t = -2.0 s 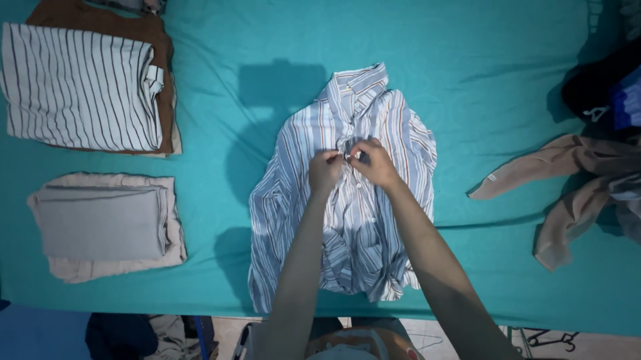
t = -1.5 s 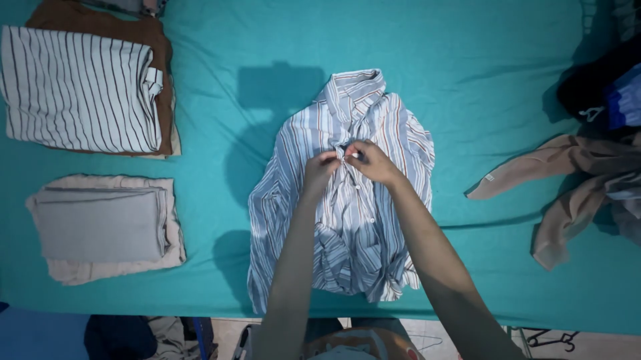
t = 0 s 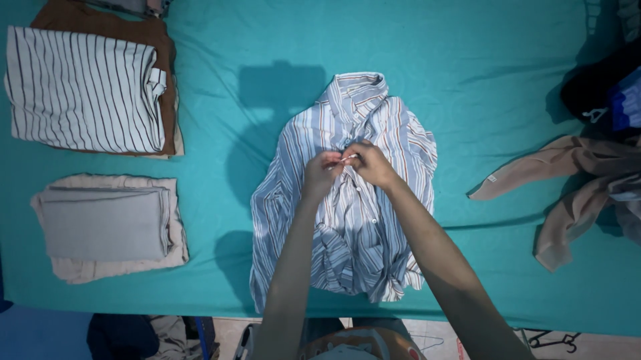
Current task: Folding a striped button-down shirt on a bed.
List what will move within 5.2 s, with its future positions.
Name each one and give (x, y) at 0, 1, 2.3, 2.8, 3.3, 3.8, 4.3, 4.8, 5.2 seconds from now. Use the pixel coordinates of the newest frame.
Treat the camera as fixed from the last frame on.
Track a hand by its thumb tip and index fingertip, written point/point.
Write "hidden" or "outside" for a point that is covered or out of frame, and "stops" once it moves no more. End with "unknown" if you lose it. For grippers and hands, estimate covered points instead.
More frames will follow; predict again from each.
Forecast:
left hand: (344, 165)/(339, 157) (342, 165)/(338, 162) (336, 191)/(336, 189) (336, 191)/(335, 186) (340, 190)/(338, 187) (341, 191)/(340, 188) (342, 192)/(339, 186) (340, 191)/(337, 185) (329, 187)/(327, 183)
right hand: (346, 162)/(345, 158) (345, 159)/(346, 156) (358, 167)/(360, 162) (353, 186)/(355, 183) (350, 191)/(350, 183) (350, 192)/(351, 188) (347, 193)/(340, 182) (347, 188)/(345, 184) (348, 187)/(348, 180)

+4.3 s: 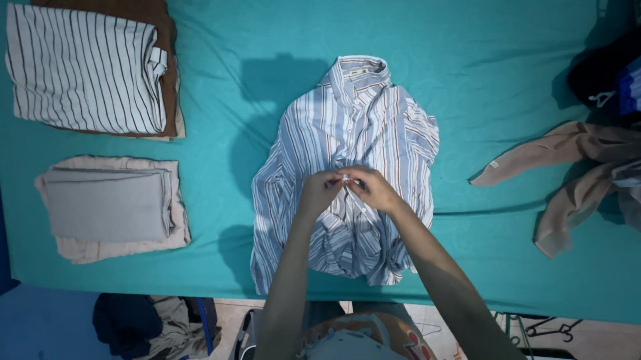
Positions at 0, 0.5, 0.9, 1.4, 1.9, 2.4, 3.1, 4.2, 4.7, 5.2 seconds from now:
blue and white striped button-down shirt: (349, 173) (347, 172) (348, 171) (350, 171) (349, 171) (349, 170) (350, 166) (353, 160) stops
left hand: (343, 183)/(340, 176) (342, 181)/(339, 175) (331, 177)/(328, 173) (337, 183)/(340, 182) (337, 183)/(339, 181) (341, 184)/(339, 179) (346, 176)/(345, 173) (344, 183)/(342, 179) (342, 188)/(340, 178) (347, 185)/(335, 168)
right hand: (348, 183)/(341, 172) (348, 178)/(346, 174) (350, 178)/(349, 171) (348, 185)/(346, 179) (347, 186)/(345, 179) (347, 184)/(343, 172) (350, 176)/(355, 174) (371, 177)/(375, 172) (366, 184)/(369, 180) (356, 187)/(355, 182)

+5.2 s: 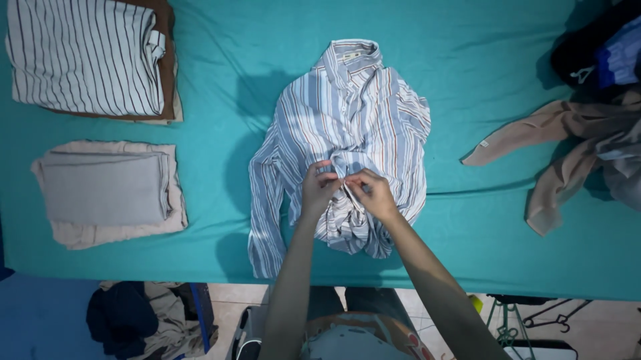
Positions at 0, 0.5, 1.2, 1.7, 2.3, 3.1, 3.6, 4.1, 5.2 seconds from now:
left hand: (341, 182)/(329, 165) (341, 183)/(331, 166) (342, 184)/(318, 161) (339, 181)/(321, 165) (344, 187)/(327, 168) (341, 185)/(337, 175) (340, 188)/(338, 178) (340, 188)/(339, 180) (335, 202)/(334, 200)
right hand: (349, 183)/(349, 179) (350, 184)/(349, 179) (349, 186)/(350, 182) (348, 186)/(352, 182) (352, 186)/(341, 175) (348, 187)/(349, 182) (345, 191)/(349, 183) (346, 188)/(350, 183) (363, 171)/(365, 164)

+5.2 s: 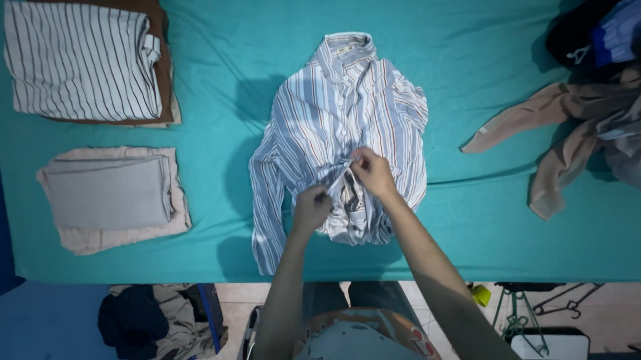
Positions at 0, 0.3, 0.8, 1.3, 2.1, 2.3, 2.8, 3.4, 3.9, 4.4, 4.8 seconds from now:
left hand: (328, 198)/(326, 196) (326, 196)/(327, 197) (335, 209)/(334, 203) (339, 203)/(337, 202) (339, 198)/(339, 195) (339, 199)/(339, 196) (343, 202)/(340, 197) (340, 203)/(338, 199) (340, 198)/(338, 196) (338, 191)/(335, 182) (300, 85)/(279, 68)
right hand: (353, 166)/(355, 159) (352, 193)/(355, 188) (360, 191)/(364, 189) (352, 201)/(354, 197) (346, 199)/(351, 196) (346, 198)/(350, 197) (347, 201)/(348, 197) (347, 202)/(346, 196) (345, 195)/(347, 191) (353, 185)/(352, 178) (372, 67)/(381, 52)

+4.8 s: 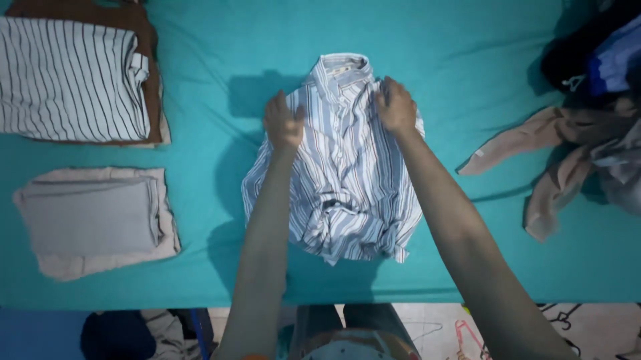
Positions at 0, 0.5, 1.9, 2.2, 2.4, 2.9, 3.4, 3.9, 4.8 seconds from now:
blue and white striped button-down shirt: (340, 162) (343, 178) (403, 38) (453, 50) (449, 160) (451, 178) (454, 200) (586, 216) (397, 186)
left hand: (306, 110)/(285, 93) (290, 97)/(290, 96) unknown
right hand: (379, 94)/(388, 79) (404, 101)/(407, 98) unknown

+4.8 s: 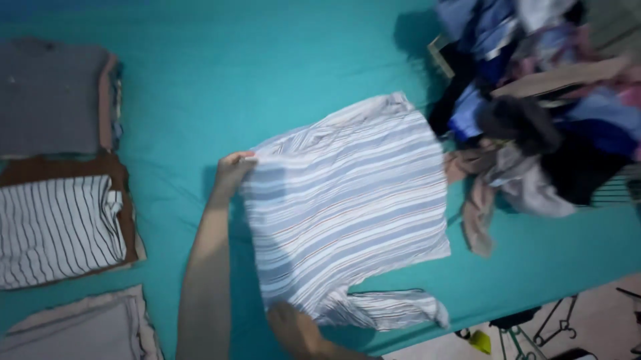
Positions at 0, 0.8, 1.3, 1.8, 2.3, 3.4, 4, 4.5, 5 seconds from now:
blue and white striped button-down shirt: (346, 210) (321, 218) (324, 202) (329, 188) (321, 194) (304, 206) (314, 214) (315, 217) (314, 221)
beige sheer garment: (476, 190) (476, 190) (476, 190) (476, 190) (469, 179) stops
left hand: (251, 162)/(253, 155) (267, 165)/(263, 155) (365, 125)/(369, 115) (369, 110)/(370, 103) (389, 166)/(391, 166) (358, 241)/(355, 230) (273, 311)/(255, 323) (212, 266)/(215, 271) (195, 248)/(190, 244)
right hand: (278, 325)/(274, 316) (365, 237)/(361, 238) (423, 234)/(437, 234) (428, 227)/(434, 226) (452, 187)/(460, 192) (407, 241)/(420, 236) (422, 253)/(427, 255) stops

